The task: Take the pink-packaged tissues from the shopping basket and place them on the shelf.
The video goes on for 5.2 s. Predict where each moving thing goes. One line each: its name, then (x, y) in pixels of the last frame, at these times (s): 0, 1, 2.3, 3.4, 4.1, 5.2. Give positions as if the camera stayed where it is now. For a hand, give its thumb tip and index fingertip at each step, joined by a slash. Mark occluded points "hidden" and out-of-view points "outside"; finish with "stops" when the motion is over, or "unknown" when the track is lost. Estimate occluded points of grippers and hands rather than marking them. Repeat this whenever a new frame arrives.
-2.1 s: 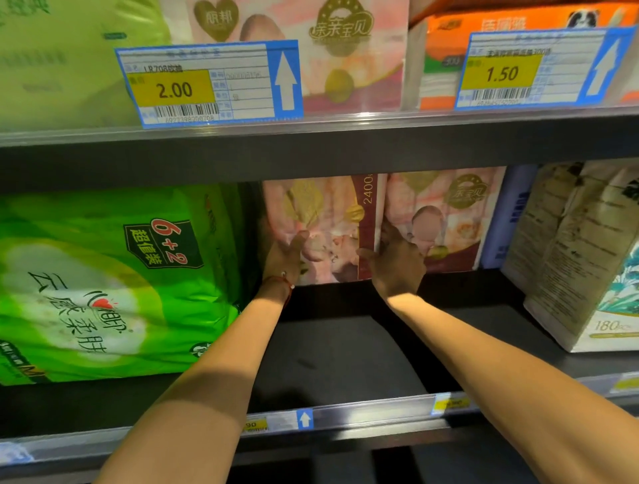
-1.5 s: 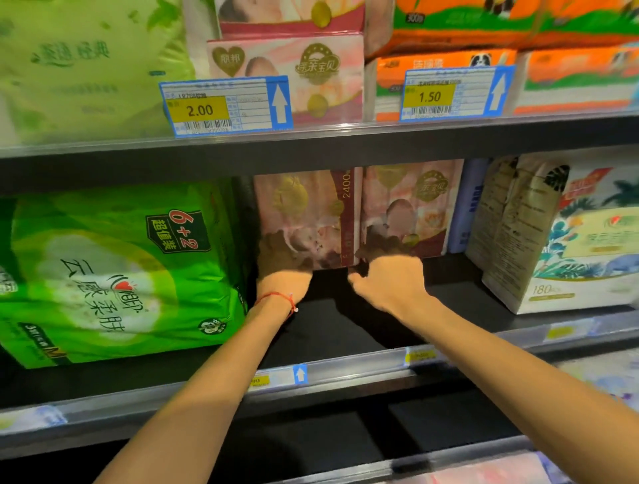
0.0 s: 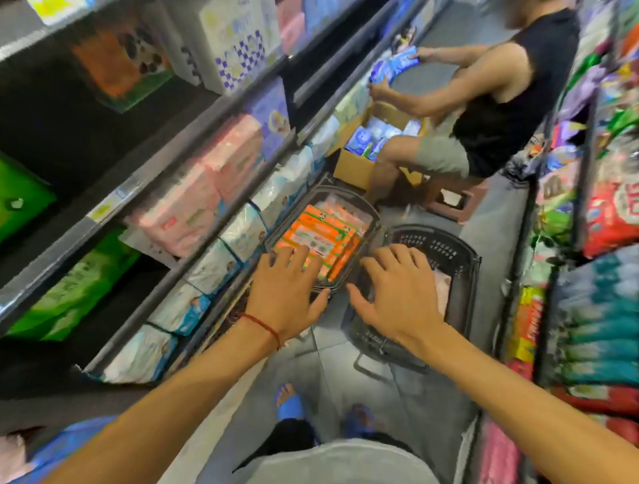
pink tissue multipack: (440, 291) (440, 291) (431, 295) (448, 276) (431, 237) (228, 215)
left hand: (328, 292)/(312, 263) (429, 285)/(431, 268) (402, 271)/(406, 266) (418, 260)/(419, 254) (412, 229)/(411, 238) (197, 220)/(183, 214)
right hand: (353, 283)/(371, 271) (470, 313)/(485, 321) (414, 314)/(444, 322) (437, 286)/(458, 303) (448, 276)/(443, 268) (259, 203)/(254, 172)

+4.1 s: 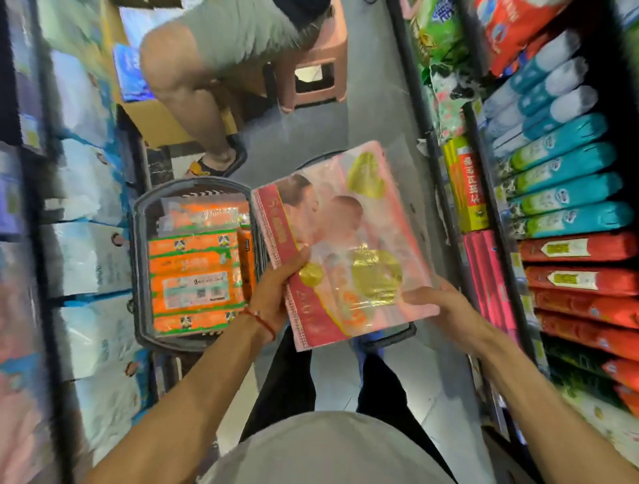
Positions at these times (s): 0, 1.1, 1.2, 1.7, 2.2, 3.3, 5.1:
pink tissue multipack: (344, 245) outside outside hidden hidden hidden hidden
left hand: (311, 255)/(316, 250) outside unknown
right hand: (406, 310)/(387, 280) outside unknown

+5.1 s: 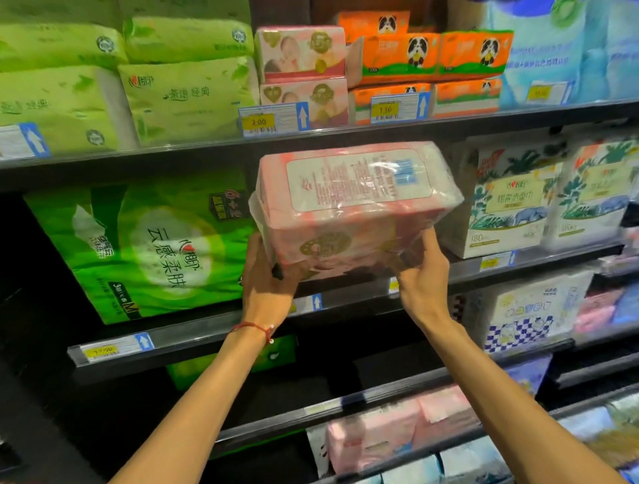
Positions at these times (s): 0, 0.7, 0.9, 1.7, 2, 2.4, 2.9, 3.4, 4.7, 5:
pink tissue multipack: (351, 210) (316, 221) (311, 218) stops
left hand: (284, 266)/(276, 281) (303, 236)/(291, 248) (299, 228)/(285, 225) (312, 235)/(300, 249) (328, 260)/(317, 238) (334, 349)/(325, 319) outside outside outside outside
right hand: (391, 266)/(401, 225) (351, 230)/(367, 227) (363, 232)/(367, 230) (355, 228)/(369, 242) (365, 252)/(376, 246) (366, 348)/(390, 335) outside outside outside outside

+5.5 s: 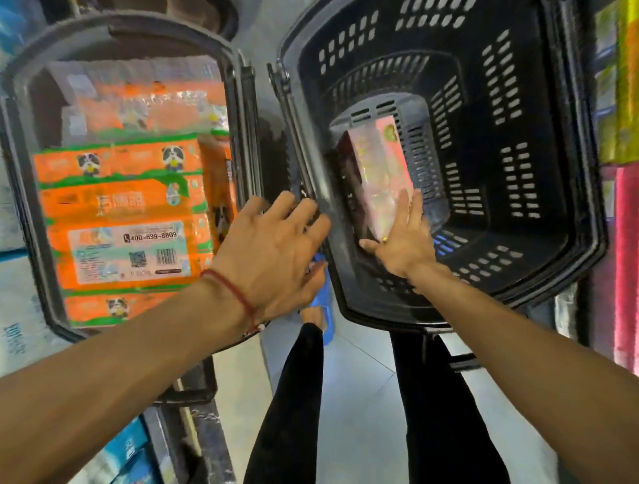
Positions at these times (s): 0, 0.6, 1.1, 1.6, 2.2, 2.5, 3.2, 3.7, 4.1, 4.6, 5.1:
pink tissue multipack: (377, 180) (427, 179) (564, 170) hidden hidden hidden hidden hidden hidden hidden hidden
left hand: (326, 262)/(312, 223) (381, 252)/(360, 218) (503, 159)/(395, 89) unknown
right hand: (360, 242)/(407, 191) (442, 225)/(461, 186) outside unknown

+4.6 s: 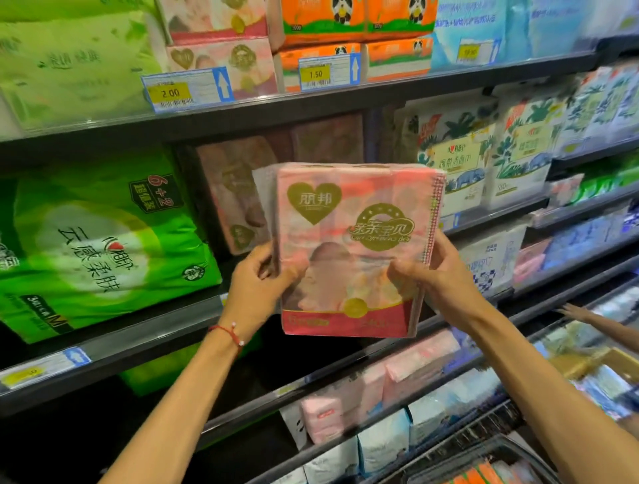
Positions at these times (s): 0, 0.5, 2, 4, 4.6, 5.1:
pink tissue multipack: (354, 250) (362, 198) (348, 182) (343, 175) stops
left hand: (308, 267)/(296, 248) (328, 220)/(312, 202) (330, 196)/(310, 206) (319, 216)/(318, 218) (327, 264)/(312, 242) (309, 400)/(302, 357)
right hand: (390, 267)/(401, 232) (409, 196)/(409, 176) (383, 178)/(395, 159) (369, 197)/(375, 197) (358, 253)/(379, 245) (341, 415)/(366, 395)

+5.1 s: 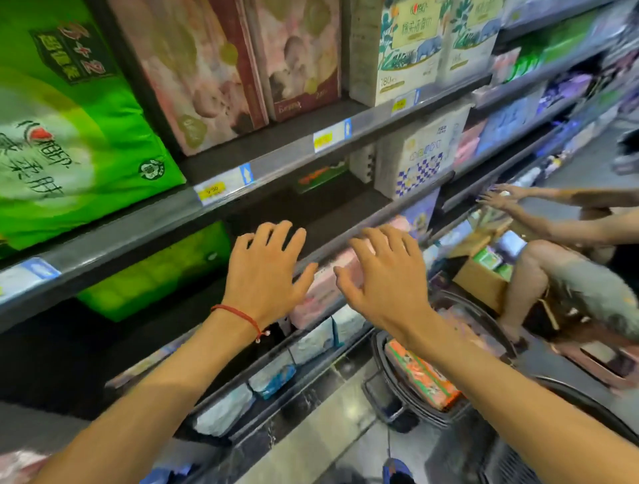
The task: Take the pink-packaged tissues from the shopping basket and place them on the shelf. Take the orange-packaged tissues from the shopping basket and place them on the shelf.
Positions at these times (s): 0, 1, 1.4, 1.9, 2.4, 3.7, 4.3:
orange panda tissue multipack: (421, 373) (421, 373) (421, 373) (421, 373) (421, 373) (430, 356) (442, 336)
left hand: (310, 263)/(295, 232) (415, 454)/(410, 411) (419, 390)/(419, 364) (450, 326)/(446, 312) (429, 325)/(424, 314) (425, 334)/(413, 324) (439, 316)/(410, 310)
right hand: (342, 268)/(359, 251) outside (485, 441)/(501, 448) (505, 359)/(514, 368) (473, 358)/(479, 366) (454, 356)/(466, 372) (488, 343)/(485, 342)

